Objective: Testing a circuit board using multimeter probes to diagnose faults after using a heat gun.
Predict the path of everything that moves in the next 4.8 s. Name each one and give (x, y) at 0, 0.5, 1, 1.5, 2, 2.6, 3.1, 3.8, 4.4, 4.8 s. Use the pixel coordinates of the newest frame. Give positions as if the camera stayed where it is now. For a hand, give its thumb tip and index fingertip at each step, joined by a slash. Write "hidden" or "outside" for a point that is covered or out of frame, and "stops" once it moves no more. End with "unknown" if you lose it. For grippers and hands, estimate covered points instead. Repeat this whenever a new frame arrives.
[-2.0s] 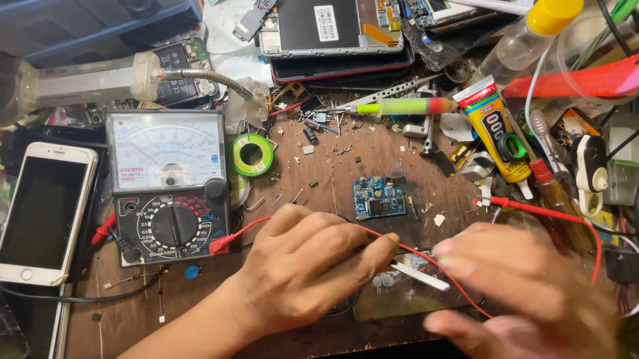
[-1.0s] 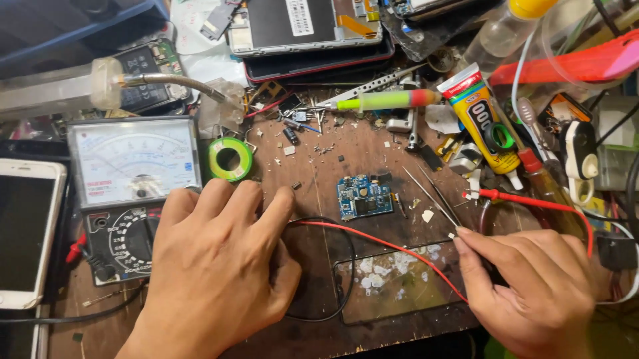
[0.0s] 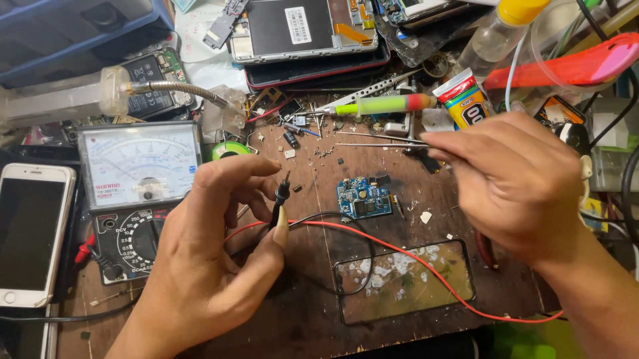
metal tweezers: (397, 142) (352, 138) (359, 135) stops
black multimeter probe: (279, 207) (289, 197) (288, 198) (321, 230) (305, 228) (281, 224) (300, 234) (307, 215) (308, 224) (310, 218)
red multimeter probe: (499, 198) (499, 198) (499, 198) (511, 202) (486, 202) (517, 194) (530, 203) (423, 177) (419, 195) (410, 196)
left hand: (275, 229)/(271, 175) (289, 209)/(295, 192) (288, 214)/(263, 179) (275, 234)/(314, 176) (324, 218)/(314, 179) (306, 206)/(324, 167) (325, 217)/(340, 187) (318, 214)/(321, 200) (325, 216)/(331, 208) (329, 213)/(327, 215)
right hand: (446, 138)/(430, 141) (379, 129)/(382, 135) (413, 123)/(419, 118) (491, 206)/(503, 191) (486, 202)/(488, 188) (522, 205)/(526, 177) (534, 201)/(535, 187) (398, 180)/(406, 171) (390, 195)/(386, 185) (382, 196)/(376, 185)

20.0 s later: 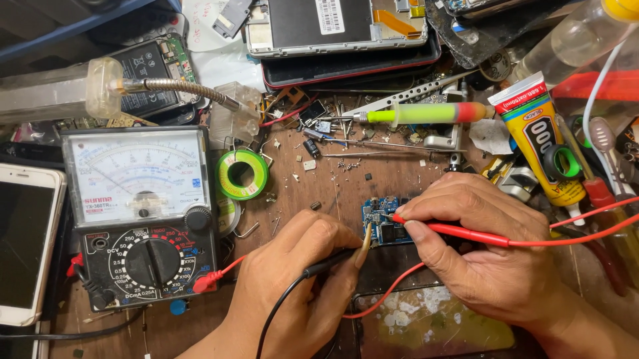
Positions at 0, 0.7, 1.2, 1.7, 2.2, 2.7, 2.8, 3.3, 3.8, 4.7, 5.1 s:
red multimeter probe: (452, 231) (453, 239) (448, 239) (448, 239) (447, 239) (446, 239) (446, 239) (449, 238) (447, 239) (457, 240) (500, 231)
right hand: (412, 220)/(405, 218) (411, 229)/(402, 226) (407, 233)/(398, 227) (407, 232)/(398, 227) (407, 231)/(399, 226) (406, 230)/(397, 223) (406, 230)/(396, 222) (406, 230)/(399, 223) (407, 232)/(398, 226) (420, 232)/(404, 217) (439, 226)/(446, 207)

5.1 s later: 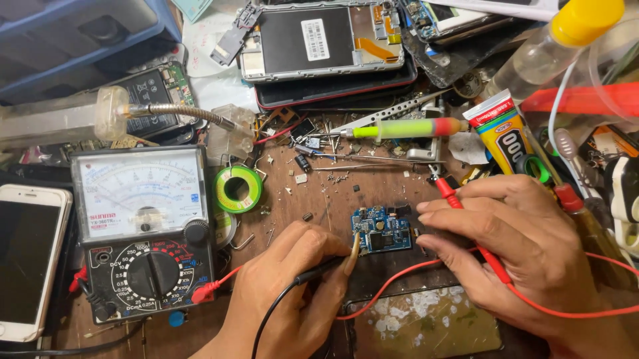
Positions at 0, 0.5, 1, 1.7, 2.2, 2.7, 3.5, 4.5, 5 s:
red multimeter probe: (475, 235) (449, 236) (462, 250) (451, 244) (449, 240) (451, 239) (444, 262) (451, 257) (466, 244)
right hand: (421, 233)/(426, 215) (411, 246)/(411, 226) (412, 253)/(417, 237) (407, 249)/(411, 228) (406, 248)/(410, 226) (407, 252)/(410, 220) (408, 255)/(399, 244) (414, 248)/(407, 236) (427, 232)/(418, 233)

